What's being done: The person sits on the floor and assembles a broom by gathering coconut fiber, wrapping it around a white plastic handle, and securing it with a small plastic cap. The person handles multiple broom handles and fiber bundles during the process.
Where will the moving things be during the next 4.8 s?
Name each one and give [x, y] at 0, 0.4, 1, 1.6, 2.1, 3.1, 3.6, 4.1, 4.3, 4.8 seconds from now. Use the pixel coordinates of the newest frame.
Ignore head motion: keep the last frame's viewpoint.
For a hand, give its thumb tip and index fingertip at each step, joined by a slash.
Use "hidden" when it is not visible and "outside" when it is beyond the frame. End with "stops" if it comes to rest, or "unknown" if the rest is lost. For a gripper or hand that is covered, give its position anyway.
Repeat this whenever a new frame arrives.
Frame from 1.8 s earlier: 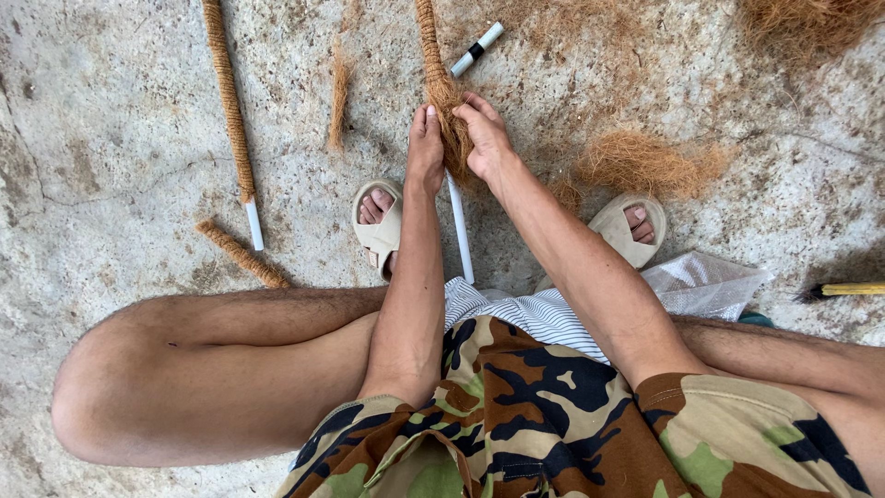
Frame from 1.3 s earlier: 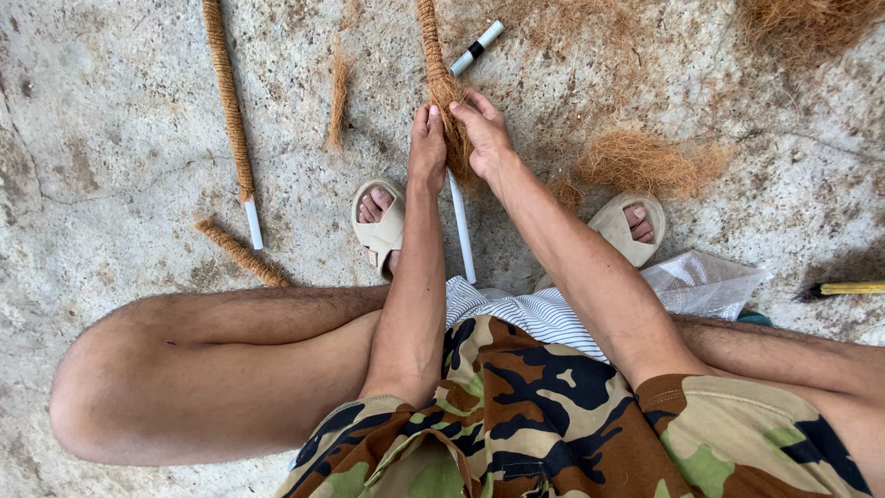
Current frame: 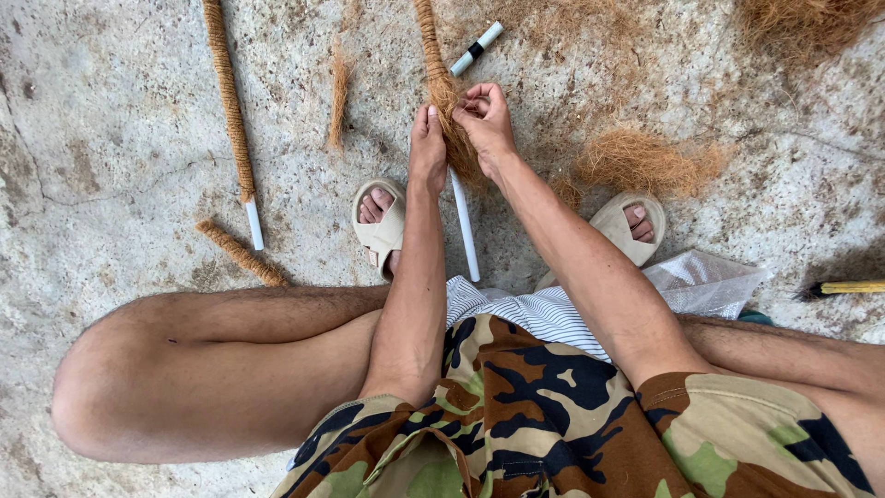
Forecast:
left hand: [433, 76]/[454, 70] [437, 79]/[456, 70] [429, 78]/[448, 66] [445, 75]/[462, 81] [417, 73]/[446, 63] [438, 74]/[446, 53] [432, 72]/[437, 52] [439, 73]/[437, 51] [437, 72]/[437, 51] [440, 77]/[442, 57]
right hand: [440, 95]/[457, 71] [443, 96]/[444, 87] [438, 90]/[435, 88] [440, 94]/[440, 90] [435, 116]/[434, 97] [441, 96]/[441, 81] [432, 84]/[430, 76] [437, 85]/[442, 76] [433, 85]/[438, 75] [442, 89]/[454, 68]

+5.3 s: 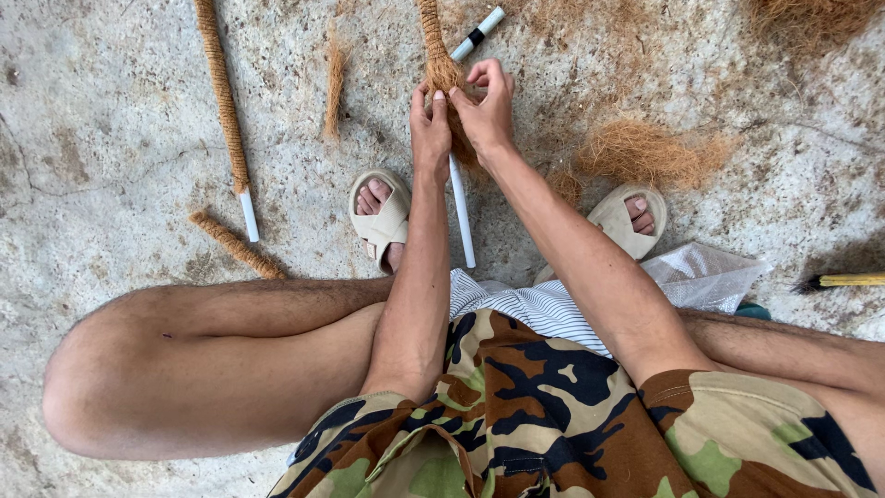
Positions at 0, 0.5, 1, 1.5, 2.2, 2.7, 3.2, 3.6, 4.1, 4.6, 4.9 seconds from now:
white pipe partly wrapped in coconut fiber: [442, 76] [443, 76] [450, 75] [437, 75] [445, 75] [436, 77] [442, 78] [439, 78] [407, 35] outside outside
short plastic tube with black thread: [476, 36] [476, 36] [476, 36] [476, 36] [476, 36] [476, 36] [476, 36] [476, 40] outside outside hidden
left hand: [441, 72]/[437, 48] [446, 71]/[435, 48] [451, 72]/[438, 44] [433, 66]/[427, 42] [441, 66]/[440, 40] [448, 70]/[451, 51] [447, 63]/[460, 69] [440, 62]/[449, 91] [380, 30]/[432, 23] outside outside
right hand: [443, 79]/[462, 58] [444, 77]/[443, 70] [446, 77]/[445, 68] [445, 86]/[452, 68] [450, 80]/[468, 68] [449, 77]/[453, 71] [455, 53]/[457, 56] [486, 47]/[453, 37] outside outside unknown

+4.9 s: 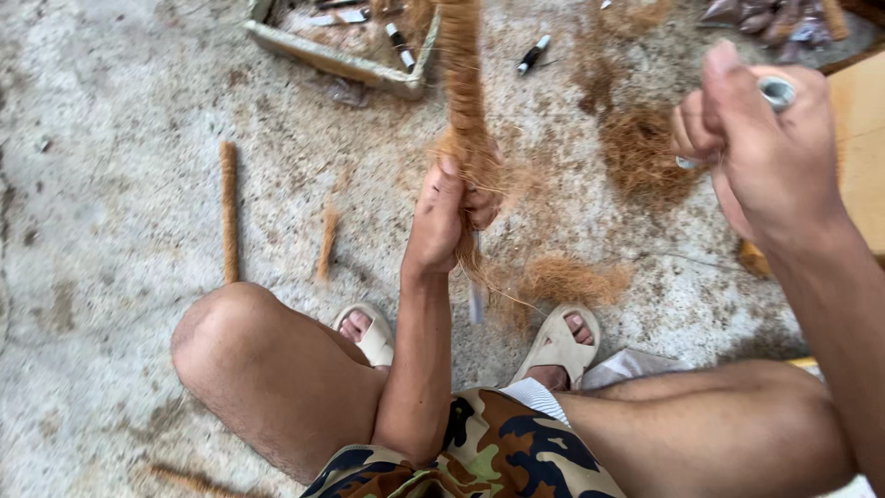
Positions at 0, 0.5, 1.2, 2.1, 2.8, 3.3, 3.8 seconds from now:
white pipe partly wrapped in coconut fiber: [470, 149] [586, 242] [582, 215] [549, 167] [556, 164] [560, 173] [563, 179]
short plastic tube with black thread: [740, 122] [727, 133] [677, 150] [620, 184] [615, 171] [616, 171] [605, 170]
left hand: [455, 154]/[479, 174] [566, 252]/[596, 252] [557, 221]/[586, 227] [544, 182]/[550, 173] [526, 171]/[551, 161] [548, 188]/[555, 172] [529, 176]/[542, 139]
right hand: [729, 58]/[731, 147] [674, 124]/[667, 172] [635, 131]/[643, 169] [561, 193]/[572, 169] [562, 173]/[571, 172] [564, 186]/[566, 150] [560, 182]/[562, 176]

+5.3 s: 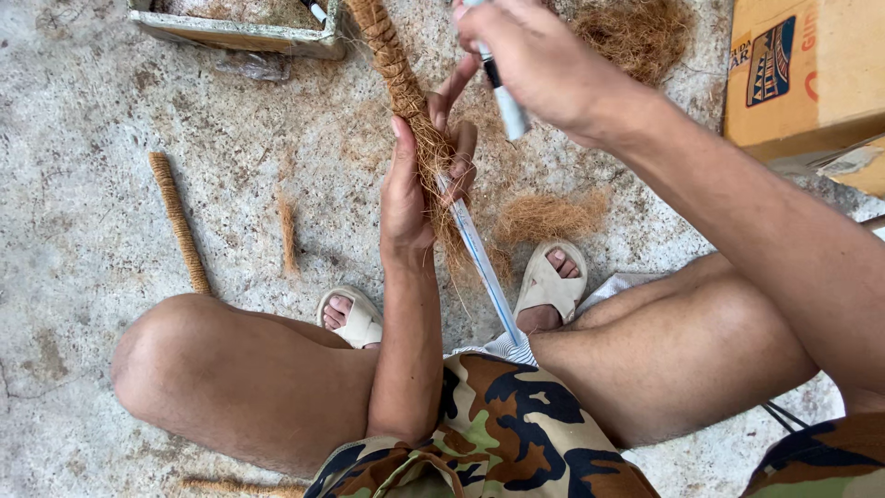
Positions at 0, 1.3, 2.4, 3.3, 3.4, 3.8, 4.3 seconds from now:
white pipe partly wrapped in coconut fiber: [422, 127] [344, 137] [401, 121] [349, 135] [360, 130] [373, 130] [368, 132]
short plastic tube with black thread: [494, 75] [355, 108] [384, 106] [327, 130] [339, 126] stops
left hand: [391, 119]/[447, 120] [293, 123]/[327, 104] [366, 116]/[397, 88] [305, 137]/[334, 102] [324, 134]/[347, 98] [330, 124]/[353, 88] [323, 132]/[336, 96]
right hand: [465, 12]/[460, 30] [418, 211]/[409, 206] [437, 134]/[441, 117] [411, 181]/[423, 138] [393, 173]/[404, 130] [406, 147]/[425, 124] [417, 149]/[426, 148]

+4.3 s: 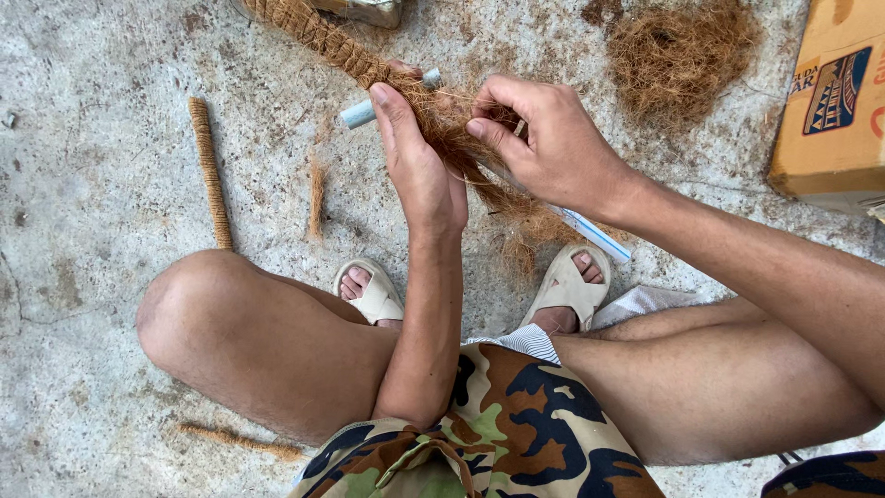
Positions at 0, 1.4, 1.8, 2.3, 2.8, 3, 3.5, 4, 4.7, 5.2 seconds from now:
white pipe partly wrapped in coconut fiber: [422, 108] [390, 112] [385, 108] [389, 111] [406, 113] [406, 112] [410, 105] [444, 104] [439, 109] [496, 123]
short plastic tube with black thread: [390, 98] [418, 92] [408, 89] [400, 82] [384, 89] [384, 97] [385, 89] [425, 87] [470, 118] [525, 108]
left hand: [377, 101]/[391, 66] [344, 96]/[395, 95] [333, 95]/[378, 82] [332, 98]/[373, 68] [356, 111]/[393, 81] [359, 114]/[391, 78] [370, 99]/[400, 72] [427, 102]/[453, 83] [416, 95]/[461, 101] [476, 123]/[513, 155]
right hand: [470, 133]/[479, 133] [491, 120]/[477, 129] [481, 180]/[474, 178] [472, 177]/[471, 164] [458, 129]/[453, 148] [458, 137]/[466, 136] [437, 173]/[445, 125] [465, 116]/[473, 117] [498, 76]/[499, 69] [518, 63]/[508, 105]

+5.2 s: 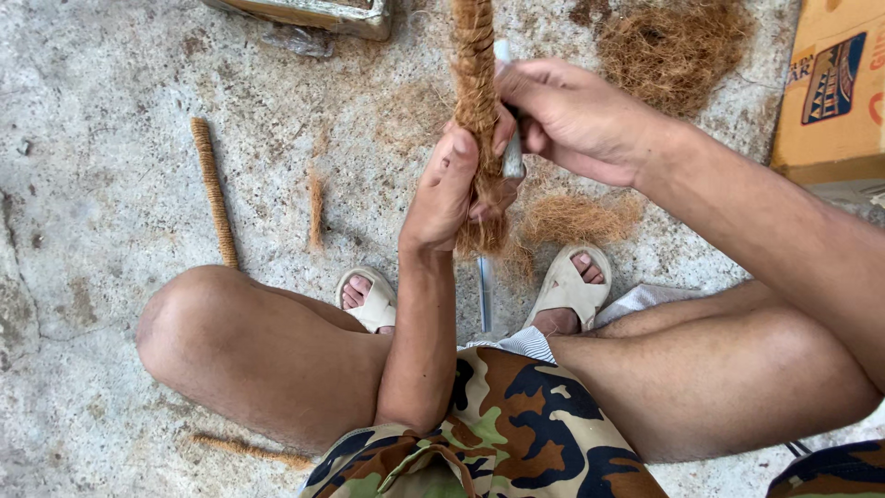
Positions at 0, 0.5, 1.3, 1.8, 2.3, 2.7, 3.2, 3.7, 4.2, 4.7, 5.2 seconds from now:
white pipe partly wrapped in coconut fiber: [478, 127] [412, 112] [381, 100] [381, 103] [363, 108] [359, 109] [363, 106] [378, 106] [409, 107] [419, 100] [424, 92]
short plastic tube with black thread: [507, 111] [632, 5] outside outside outside outside outside outside outside outside outside
left hand: [458, 128]/[499, 158] [388, 106]/[442, 111] [344, 95]/[400, 104] [340, 91]/[396, 100] [321, 98]/[376, 101] [316, 98]/[371, 100] [327, 98]/[379, 101] [343, 91]/[392, 100] [380, 92]/[426, 108] [392, 87]/[437, 98] [402, 83]/[451, 99]
right hand: [498, 67]/[492, 108] outside/[574, 36] outside outside outside outside outside outside outside outside outside

